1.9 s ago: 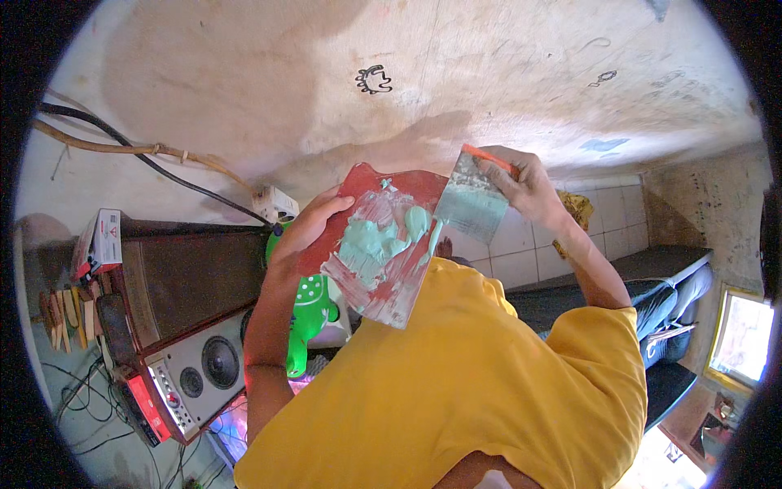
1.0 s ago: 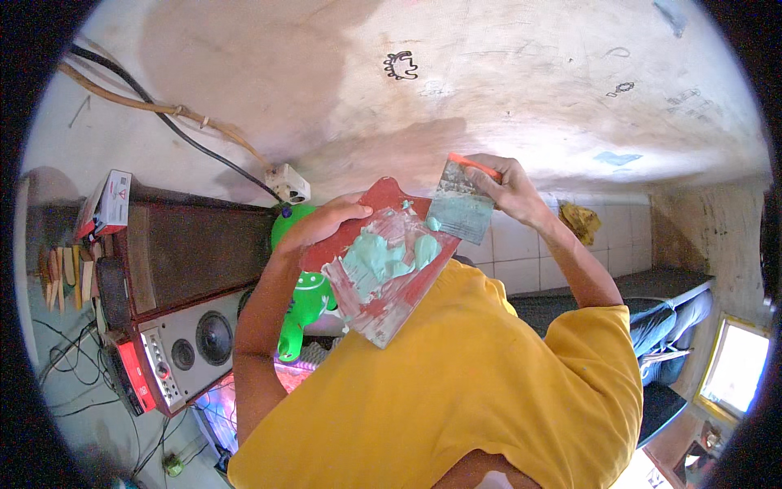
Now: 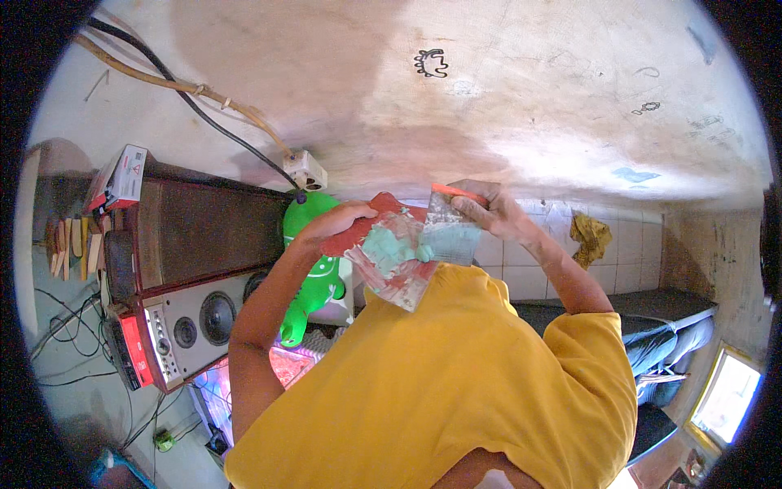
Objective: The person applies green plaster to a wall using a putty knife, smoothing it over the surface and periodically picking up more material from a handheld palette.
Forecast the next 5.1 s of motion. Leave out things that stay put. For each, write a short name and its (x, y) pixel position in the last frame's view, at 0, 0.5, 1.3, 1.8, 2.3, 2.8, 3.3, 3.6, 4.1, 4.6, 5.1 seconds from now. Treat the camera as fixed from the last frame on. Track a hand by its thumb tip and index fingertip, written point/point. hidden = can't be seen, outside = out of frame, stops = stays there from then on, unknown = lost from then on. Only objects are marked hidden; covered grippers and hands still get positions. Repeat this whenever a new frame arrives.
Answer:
metal putty knife with orange grip: (452, 225) (519, 151) hidden hidden hidden hidden hidden hidden hidden hidden hidden
red palette with green plaster: (389, 251) (383, 205) (370, 200) (377, 207) (390, 211) (391, 208) (378, 201) hidden hidden hidden hidden
left hand: (376, 213)/(381, 218) (351, 191)/(365, 183) (336, 174)/(357, 167) (348, 177)/(365, 174) (364, 181)/(382, 177) (365, 179)/(387, 173) (351, 170)/(370, 165) unknown
right hand: (453, 202)/(442, 197) (557, 143)/(528, 126) unknown

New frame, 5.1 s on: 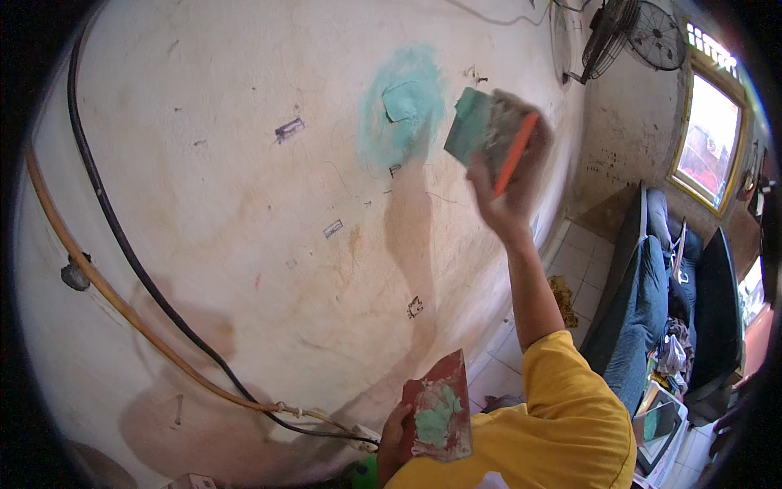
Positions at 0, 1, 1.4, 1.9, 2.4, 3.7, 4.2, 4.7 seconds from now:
metal putty knife with orange grip: (489, 134) (463, 123) (487, 87) (484, 80) (436, 99) (394, 91) (399, 82) (408, 75)
red palette with green plaster: hidden hidden (428, 416) (435, 401) (462, 383) (500, 322) stops
right hand: (479, 153)/(514, 102) (474, 131)/(493, 112) (505, 82)/(522, 51) (514, 81)/(510, 58) (465, 122)/(452, 114) (442, 108)/(423, 100) (449, 93)/(420, 94) (450, 99)/(427, 88)

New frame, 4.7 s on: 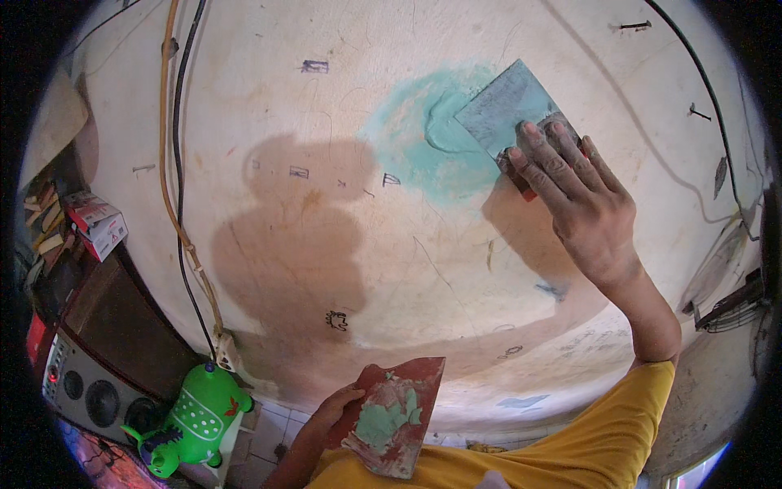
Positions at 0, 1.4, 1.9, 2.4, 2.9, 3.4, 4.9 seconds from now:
metal putty knife with orange grip: (517, 125) (512, 146) (511, 151) (519, 147) (486, 168) (571, 207) (509, 226)
red palette with green plaster: (391, 416) (299, 407) (297, 401) (306, 410) (326, 419) (336, 426) (290, 398)
left hand: (363, 391)/(376, 386) (296, 378)/(307, 389) (295, 374)/(306, 387) (303, 379)/(315, 391) (320, 390)/(334, 401) (328, 397)/(343, 408) (289, 372)/(300, 383)
right hand: (543, 188)/(523, 152) (521, 188)/(518, 160) (521, 190)/(517, 162) (531, 175)/(522, 152) (489, 214)/(474, 185) (593, 219)/(616, 205) (523, 245)/(544, 244)

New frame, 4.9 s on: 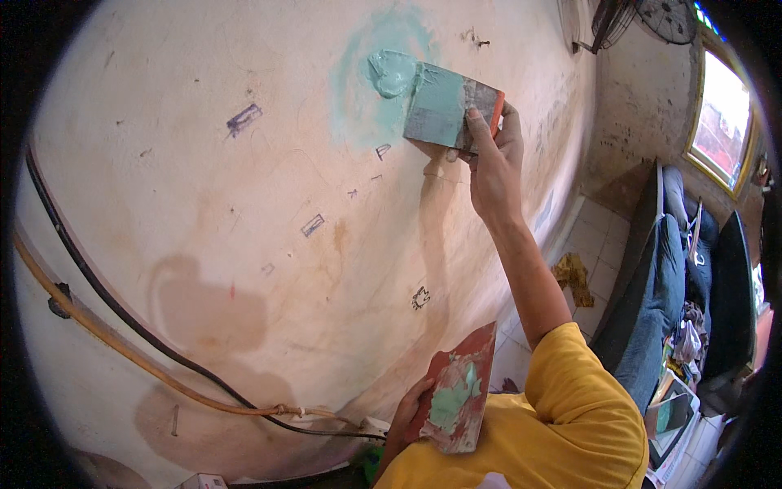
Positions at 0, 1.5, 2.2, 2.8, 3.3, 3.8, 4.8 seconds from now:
metal putty knife with orange grip: (452, 109) (544, 241) (540, 319) (548, 279) (546, 307) (551, 299) (438, 135)
red palette with green plaster: (455, 391) (459, 383) (479, 356) (477, 368) (482, 378) (470, 379) (437, 402)
left hand: (431, 381)/(443, 376) (425, 365)/(440, 351) (442, 341)/(455, 329) (442, 343)/(444, 324) (451, 351)/(455, 336) (442, 362)/(452, 355) (400, 393)/(412, 382)
right hand: (478, 108)/(481, 97) (550, 271)/(542, 256) (544, 342)/(545, 327) (559, 270)/(545, 239) (551, 296)/(531, 274) (557, 285)/(542, 270) (447, 177)/(442, 155)

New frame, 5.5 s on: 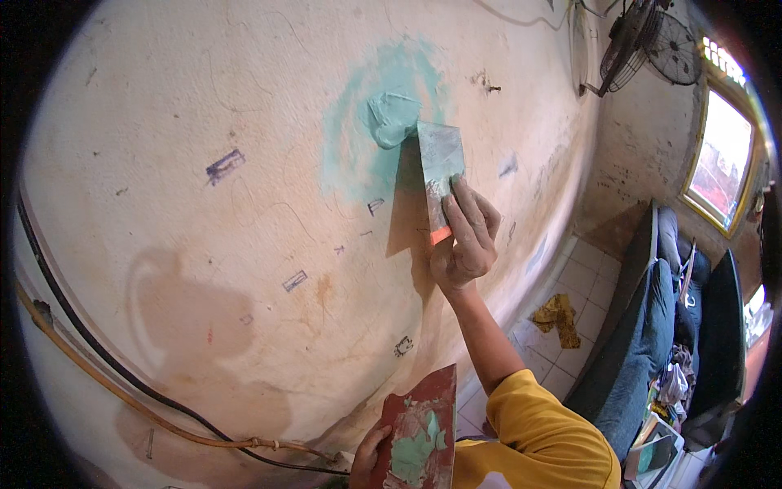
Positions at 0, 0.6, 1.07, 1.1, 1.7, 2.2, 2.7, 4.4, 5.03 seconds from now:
metal putty knife with orange grip: (442, 175) (431, 173) (415, 184) (414, 184) (428, 200) (454, 176) (426, 167) (441, 181) (408, 218)
left hand: (384, 426)/(396, 417) (385, 426)/(398, 419) (384, 431)/(395, 431) (383, 431)/(395, 432) (386, 426)/(396, 429) (388, 429)/(398, 433) (386, 428)/(399, 418) (386, 432)/(401, 426) unknown
right hand: (439, 216)/(445, 194) (418, 221)/(429, 192) (383, 235)/(402, 208) (381, 236)/(401, 209) (416, 252)/(428, 226) (449, 213)/(455, 176) (425, 206)/(418, 173) (458, 222)/(446, 192) (436, 257)/(426, 233)

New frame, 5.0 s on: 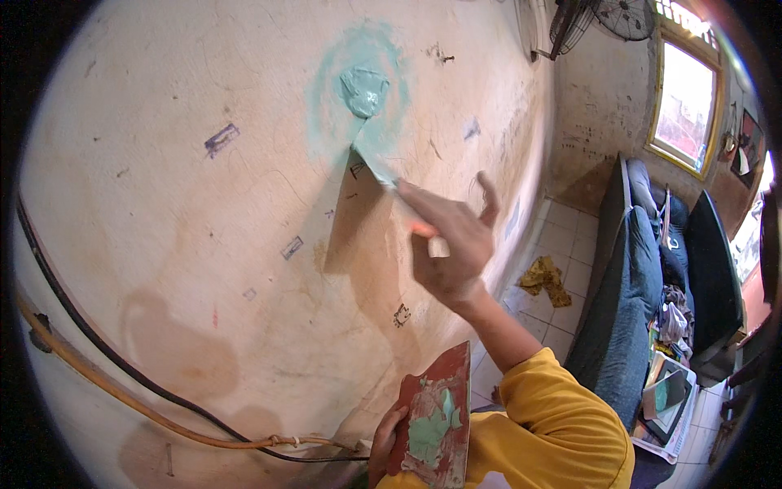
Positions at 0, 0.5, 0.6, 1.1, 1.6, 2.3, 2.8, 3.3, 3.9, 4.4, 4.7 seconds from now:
metal putty knife with orange grip: (389, 180) (433, 125) (428, 128) (396, 138) (401, 149) (429, 112) (418, 160) (411, 152) (448, 132) (442, 112) (407, 107)
red palette with green plaster: (433, 419) (430, 419) (432, 420) (426, 416) (430, 412) (434, 414) (437, 414) (437, 413) (433, 413) (443, 411) (455, 396)
right hand: (420, 213)/(408, 189) (448, 154)/(447, 129) (440, 159)/(437, 132) (401, 176)/(397, 140) (406, 187)/(401, 152) (442, 149)/(438, 109) (441, 186)/(433, 149) (431, 188)/(421, 151) (484, 124)/(476, 111) (467, 91)/(457, 72) (432, 84)/(414, 63)

